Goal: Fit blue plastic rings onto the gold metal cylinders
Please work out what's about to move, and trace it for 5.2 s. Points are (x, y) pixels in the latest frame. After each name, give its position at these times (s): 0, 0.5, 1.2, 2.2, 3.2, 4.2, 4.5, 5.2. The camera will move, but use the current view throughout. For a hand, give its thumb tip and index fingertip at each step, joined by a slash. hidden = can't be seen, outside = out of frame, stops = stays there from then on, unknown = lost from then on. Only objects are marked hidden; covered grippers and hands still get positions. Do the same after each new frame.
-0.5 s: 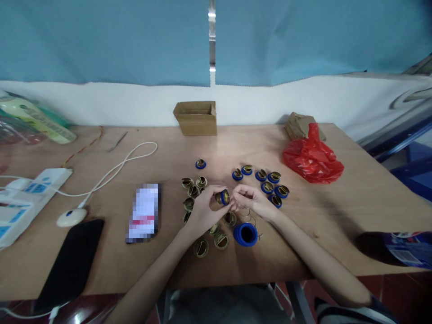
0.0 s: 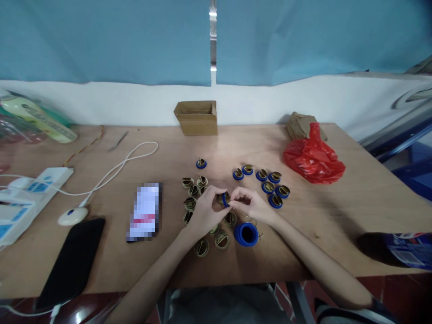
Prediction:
gold cylinder with blue ring: (224, 199) (225, 199) (226, 200) (227, 200) (227, 199) (254, 178) stops
gold metal cylinder: hidden hidden (205, 191) (205, 191) hidden (206, 190) (206, 191) (218, 191)
left hand: (230, 203)/(226, 194) (229, 203)/(229, 191) (226, 205)/(231, 200) (229, 202)/(232, 192) (231, 204)/(227, 195) (211, 191)/(212, 186) (208, 193)/(205, 186) (219, 195)/(217, 187)
right hand: (228, 203)/(233, 203) (229, 203)/(233, 207) (231, 209)/(228, 209) (232, 199)/(235, 197) (240, 204)/(240, 198) (259, 175)/(256, 175) (248, 187)/(248, 190) (246, 205)/(247, 200)

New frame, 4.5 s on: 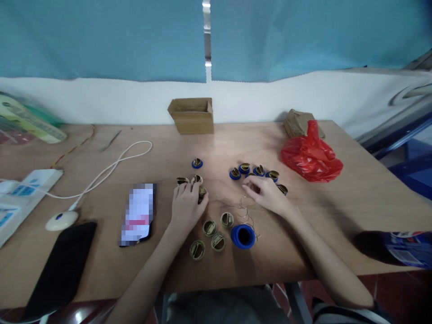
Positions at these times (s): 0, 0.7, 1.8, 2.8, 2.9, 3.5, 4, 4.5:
gold metal cylinder: (202, 192) (214, 192) (212, 192) (217, 195) (216, 195) (225, 200) (228, 204) (228, 204)
left hand: (205, 194)/(201, 186) (216, 196)/(213, 187) (215, 196)/(212, 187) (220, 197)/(217, 183) (219, 196)/(221, 187) (224, 204)/(228, 190) (231, 204)/(229, 202) (230, 203)/(229, 201)
right hand: (245, 187)/(245, 190) (243, 205)/(244, 200) (249, 191)/(250, 194) (243, 201)/(253, 206) (240, 197)/(249, 204) (237, 199)/(239, 204) (234, 200)/(237, 207) (232, 209)/(235, 207)

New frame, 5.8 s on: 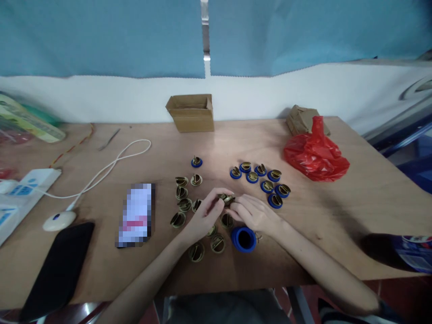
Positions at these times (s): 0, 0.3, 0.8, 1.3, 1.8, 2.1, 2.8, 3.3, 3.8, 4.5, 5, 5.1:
gold metal cylinder: (226, 200) (226, 200) (225, 198) (224, 200) (222, 199) (216, 197) (219, 198) (223, 198) (227, 198) stops
blue plastic ring: hidden hidden hidden hidden hidden (245, 238) (245, 239) (229, 198) stops
left hand: (224, 198)/(231, 195) (224, 199)/(232, 196) (222, 197)/(228, 186) (229, 203)/(230, 191) (227, 203)/(225, 194) (222, 201)/(219, 194) (225, 204)/(223, 193) (228, 207)/(225, 193) (223, 199)/(225, 186) (224, 197)/(226, 189) (230, 204)/(230, 195) (230, 205)/(230, 195)
right hand: (228, 211)/(232, 214) (229, 210)/(233, 215) (229, 210)/(231, 204) (232, 205)/(239, 207) (235, 196)/(239, 204) (237, 208)/(240, 206) (254, 264)/(237, 237) (229, 208)/(225, 192) (225, 209)/(221, 188) (233, 197)/(228, 192) stops

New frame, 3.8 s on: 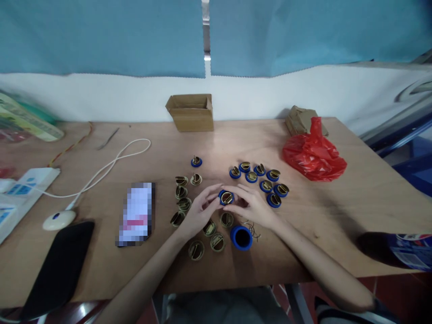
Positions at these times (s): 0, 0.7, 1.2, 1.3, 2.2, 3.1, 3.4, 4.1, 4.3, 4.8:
blue plastic ring: (227, 197) (227, 196) (229, 196) (228, 197) (231, 199) (222, 190) (226, 195) (227, 196) (228, 198) (227, 202)
left hand: (223, 198)/(225, 185) (224, 196)/(225, 189) (230, 203)/(230, 194) (229, 204)/(229, 194) (226, 200)/(229, 199) (216, 190)/(216, 190) (221, 193)/(220, 193) (222, 195)/(221, 195) (223, 195)/(221, 196) (227, 204)/(220, 197)
right hand: (224, 208)/(221, 188) (233, 197)/(227, 191) (234, 196)/(229, 192) (234, 196)/(228, 192) (233, 193)/(229, 194) (240, 192)/(242, 193) (243, 207)/(244, 203) (241, 204)/(245, 200) (240, 205)/(245, 200) (240, 204)/(249, 205)

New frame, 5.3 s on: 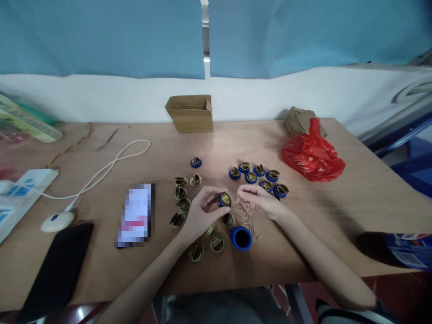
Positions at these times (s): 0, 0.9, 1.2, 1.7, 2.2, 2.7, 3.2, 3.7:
gold metal cylinder: (225, 199) (222, 197) (233, 191) (244, 184) stops
blue plastic ring: (224, 201) (225, 197) (234, 193) (243, 186) stops
gold metal cylinder: (196, 180) (196, 180) (196, 180) (197, 180) (215, 185) (228, 196) (232, 203) (234, 204)
left hand: (229, 208)/(221, 196) (228, 202)/(228, 195) (237, 195)/(236, 186) (198, 181)/(197, 176) (216, 189)/(217, 176) (232, 204)/(229, 189) (235, 211)/(233, 202) (238, 214)/(234, 200)
right hand: (237, 193)/(240, 202) (262, 168)/(266, 181) (265, 167)/(263, 177) (260, 169)/(261, 180) (247, 182)/(251, 190) (240, 191)/(240, 198) (238, 198)/(242, 203) (237, 201)/(247, 205)

